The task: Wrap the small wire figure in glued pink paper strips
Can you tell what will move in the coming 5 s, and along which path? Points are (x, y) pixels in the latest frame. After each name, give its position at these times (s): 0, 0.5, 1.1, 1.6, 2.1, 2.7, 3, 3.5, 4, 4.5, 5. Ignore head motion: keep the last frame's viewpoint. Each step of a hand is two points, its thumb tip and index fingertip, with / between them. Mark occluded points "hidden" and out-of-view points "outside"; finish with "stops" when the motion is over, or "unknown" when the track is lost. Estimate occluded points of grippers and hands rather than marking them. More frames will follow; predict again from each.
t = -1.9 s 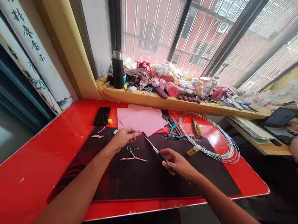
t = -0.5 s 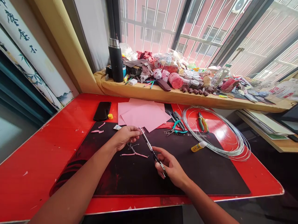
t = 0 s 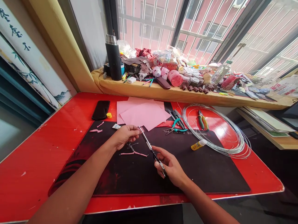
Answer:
metal scissors: (152, 151) (153, 151) (152, 131) (144, 122) (136, 118) (133, 117) (131, 117) (130, 128) (133, 125) stops
small pink paper strip: (140, 129) (140, 129) (138, 126) (139, 127) (138, 125) (137, 124) (134, 122) (128, 116) (131, 120) (132, 120) (135, 123)
left hand: (143, 132)/(140, 133) (143, 133)/(139, 133) (141, 129)/(139, 127) (143, 130)/(140, 128) (141, 128)/(139, 126) (139, 125)/(137, 123) (137, 123)/(135, 122) (130, 118)/(127, 116) (135, 120)/(131, 120) (136, 120)/(133, 121) (137, 123)/(135, 124)
right hand: (152, 161)/(150, 147) (153, 162)/(149, 147) (150, 141)/(150, 130) (144, 135)/(144, 127) (137, 133)/(138, 133) (136, 134)/(136, 134) (135, 135)/(136, 128) (129, 134)/(130, 129) (136, 126)/(135, 127) (162, 113)/(165, 110) (165, 114)/(166, 114)

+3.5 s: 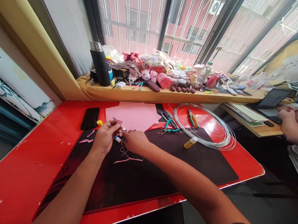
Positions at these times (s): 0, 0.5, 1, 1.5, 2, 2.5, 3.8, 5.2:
metal scissors: (122, 135) (127, 131) stops
small pink paper strip: (119, 123) (123, 126) (124, 127) (127, 128) (128, 130) (131, 130) (134, 133) hidden
notched pink paper sheet: (137, 116) (137, 116) (137, 116) (137, 117) (137, 113) (148, 110) (171, 155) (155, 155)
left hand: (122, 124)/(119, 123) (127, 126)/(123, 126) (128, 126)/(125, 127) (130, 128)/(128, 129) (130, 131)/(130, 131) (133, 132)/(133, 132) (134, 134)/(135, 133) (150, 157)/(152, 159)
right hand: (123, 141)/(123, 135) (129, 132)/(128, 132) (154, 115)/(157, 112) (157, 116)/(158, 116) (159, 108)/(159, 109) (169, 106)/(169, 108) (200, 161)/(203, 167) (189, 155)/(188, 158)

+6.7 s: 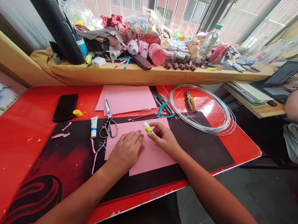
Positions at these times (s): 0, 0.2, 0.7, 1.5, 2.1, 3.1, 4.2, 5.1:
yellow glue stick: (149, 130) (153, 126) (146, 132) (149, 137) (154, 128) (147, 127) (150, 121) (152, 124)
left hand: (142, 144)/(143, 135) (142, 145)/(143, 138) (138, 138)/(141, 125) (145, 142)/(143, 138) (140, 141)/(142, 138) (137, 142)/(142, 141) (137, 143)/(142, 139) (137, 142)/(142, 138)
right hand: (147, 133)/(147, 127) (153, 128)/(151, 123) (150, 131)/(146, 134) (151, 134)/(148, 134) (148, 128)/(151, 130) (144, 129)/(148, 130) (145, 124)/(150, 125) (148, 126)/(152, 127)

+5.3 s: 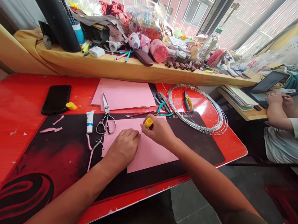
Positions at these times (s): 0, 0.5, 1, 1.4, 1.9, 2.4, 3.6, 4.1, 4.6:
yellow glue stick: (148, 123) (150, 127) (149, 124) (152, 128) (149, 125) (159, 125) (163, 125) stops
left hand: (136, 139)/(140, 136) (136, 138)/(140, 136) (136, 139)/(140, 136) (136, 139)/(141, 136) (135, 139)/(141, 137) (137, 136)/(140, 137) (138, 134)/(139, 132) (146, 143)/(151, 141) (145, 139)/(145, 139)
right hand: (142, 125)/(146, 126) (144, 129)/(147, 130) (142, 125)/(146, 127) (146, 130)/(150, 131) (142, 126)/(146, 127) (152, 123)/(156, 126) (159, 121)/(160, 126) stops

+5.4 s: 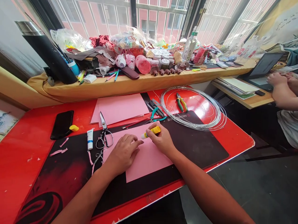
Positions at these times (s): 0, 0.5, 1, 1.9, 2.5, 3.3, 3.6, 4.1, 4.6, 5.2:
yellow glue stick: (152, 132) (152, 132) (152, 134) (146, 140) (145, 138) (148, 141) (145, 145) (148, 140) (150, 144) (145, 136)
left hand: (137, 147)/(143, 144) (138, 148)/(137, 149) (135, 145)/(137, 147) (135, 146)/(137, 149) (135, 146)/(139, 146) stops
right hand: (147, 129)/(150, 133) (147, 130)/(150, 133) (146, 132)/(150, 136) (141, 143)/(146, 144) (140, 141)/(144, 141) (141, 144)/(145, 145) (139, 147)/(143, 148) (142, 141)/(146, 142) (145, 146)/(149, 147) (140, 138)/(144, 138)

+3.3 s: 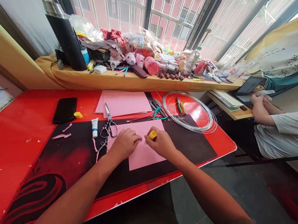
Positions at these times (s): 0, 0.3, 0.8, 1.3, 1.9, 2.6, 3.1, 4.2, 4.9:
left hand: (139, 139)/(140, 140) (139, 139)/(140, 140) (139, 138)/(141, 140) (139, 138)/(141, 140) (138, 139)/(141, 139) (139, 139)/(141, 139) (138, 139)/(140, 140) (139, 138)/(139, 141) (139, 146)/(139, 149)
right hand: (146, 137)/(150, 138) (143, 140)/(147, 140) (147, 134)/(151, 136) (148, 139)/(152, 141) (144, 131)/(148, 132) (151, 138)/(155, 140) (144, 134)/(148, 135) (144, 133)/(148, 135) (143, 135)/(146, 137)

